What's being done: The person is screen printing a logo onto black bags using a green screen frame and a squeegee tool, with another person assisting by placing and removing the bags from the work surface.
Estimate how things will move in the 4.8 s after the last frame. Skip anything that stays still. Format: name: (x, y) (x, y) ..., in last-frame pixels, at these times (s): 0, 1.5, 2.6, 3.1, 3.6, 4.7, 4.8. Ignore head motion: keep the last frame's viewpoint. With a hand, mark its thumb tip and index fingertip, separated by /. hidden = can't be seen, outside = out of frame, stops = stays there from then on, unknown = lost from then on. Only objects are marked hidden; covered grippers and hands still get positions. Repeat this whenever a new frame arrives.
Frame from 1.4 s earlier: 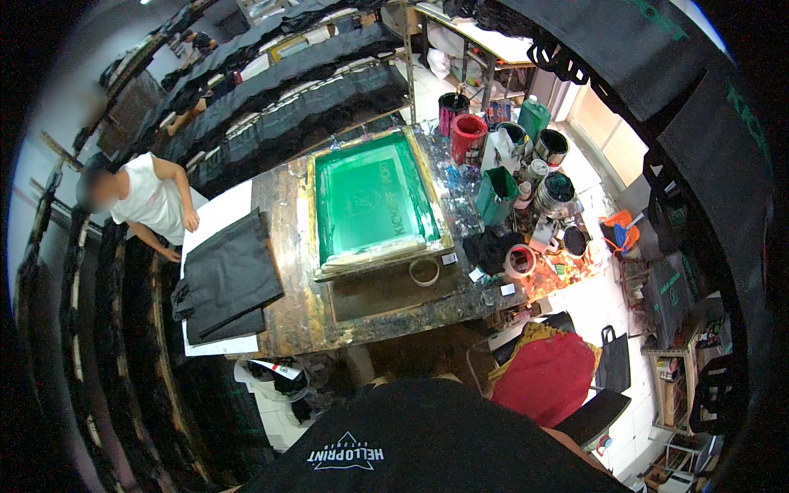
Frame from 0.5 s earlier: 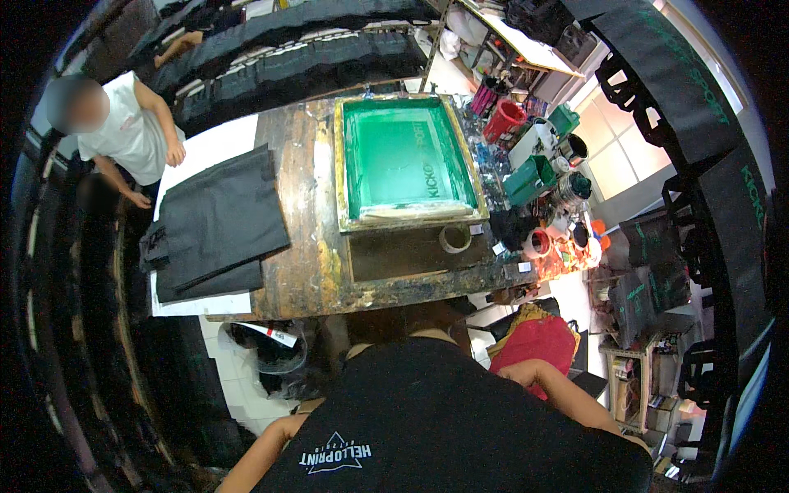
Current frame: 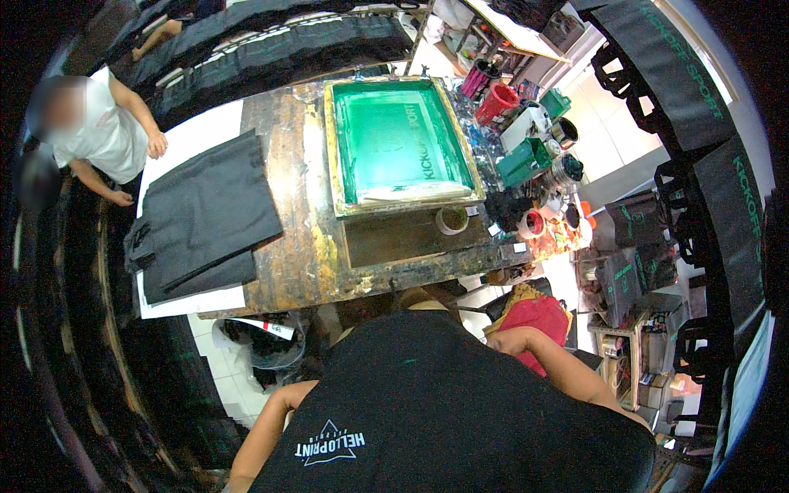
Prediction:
green screen printing frame: (397, 144) (408, 121) (395, 83) (407, 78) (412, 72) stops
ink-stained squeegee: (411, 192) (410, 135) (400, 44) (411, 43) (404, 39) stops
black tote bag: (207, 213) (207, 213) (207, 213) (211, 222) (213, 206) (397, 155) (398, 151)
left hand: (327, 415)/(339, 397) (317, 162)/(346, 164) (463, 229)/(464, 215) (264, 256)/(248, 240) (251, 210)/(246, 201) (453, 219)/(436, 182) (454, 215)/(434, 178)
right hand: (492, 365)/(493, 365) (418, 146)/(424, 121) (411, 36)/(440, 38) (428, 47)/(438, 30) (426, 42)/(437, 27) (411, 28)/(437, 29) (411, 27)/(437, 29)

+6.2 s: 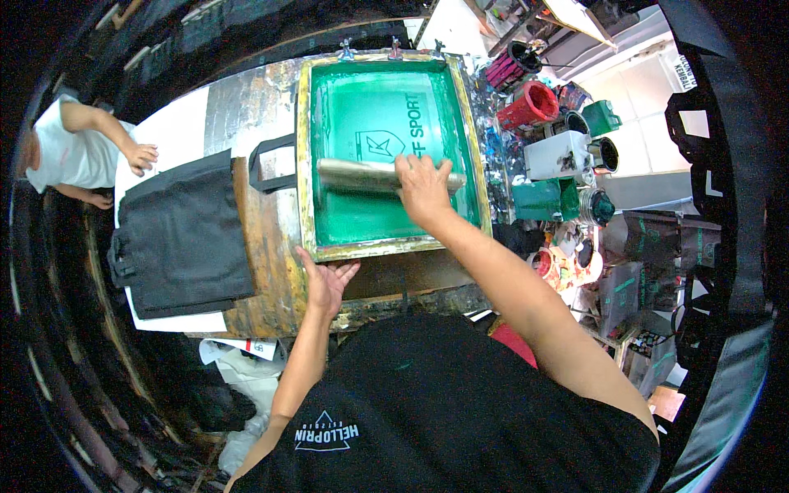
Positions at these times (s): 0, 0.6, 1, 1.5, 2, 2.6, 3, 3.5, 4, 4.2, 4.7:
ink-stained squeegee: (385, 176) (382, 65) (384, 61) (379, 82) (383, 75) (386, 153) (394, 217) (388, 229) (393, 240) (396, 238) (404, 206)
left hand: (295, 249)/(325, 244) (290, 255)/(323, 251) (290, 249)/(325, 254) (339, 156)/(325, 155) (372, 82)/(339, 78) (376, 163)/(344, 154) (384, 230)/(353, 219) (369, 258)/(340, 220) (325, 263)/(301, 239) (327, 262)/(300, 238) (326, 236)/(294, 202)
right hand: (404, 188)/(401, 165) (400, 73)/(394, 52) (405, 71)/(398, 47) (396, 80)/(386, 69) (410, 83)/(410, 72) (422, 157)/(417, 146) (433, 215)/(427, 209) (428, 242)/(420, 221) (421, 253)/(409, 234) (425, 250)/(412, 229) (441, 218)/(435, 190)

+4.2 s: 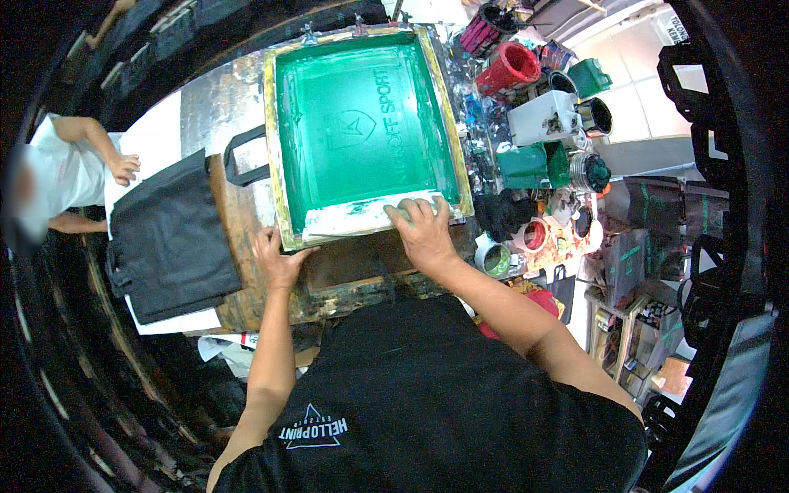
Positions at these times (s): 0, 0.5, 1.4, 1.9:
green screen printing frame: (364, 133) (361, 122) (346, 34) (349, 16)
ink-stained squeegee: (372, 217) (368, 184) outside outside
black tote bag: (248, 157) (248, 157) (364, 124) (357, 123)
left hand: (310, 248)/(281, 226) (298, 223)/(263, 192) (311, 209)/(278, 199) (280, 177)/(271, 165)
right hand: (405, 228)/(388, 206) (410, 192)/(398, 163) outside outside

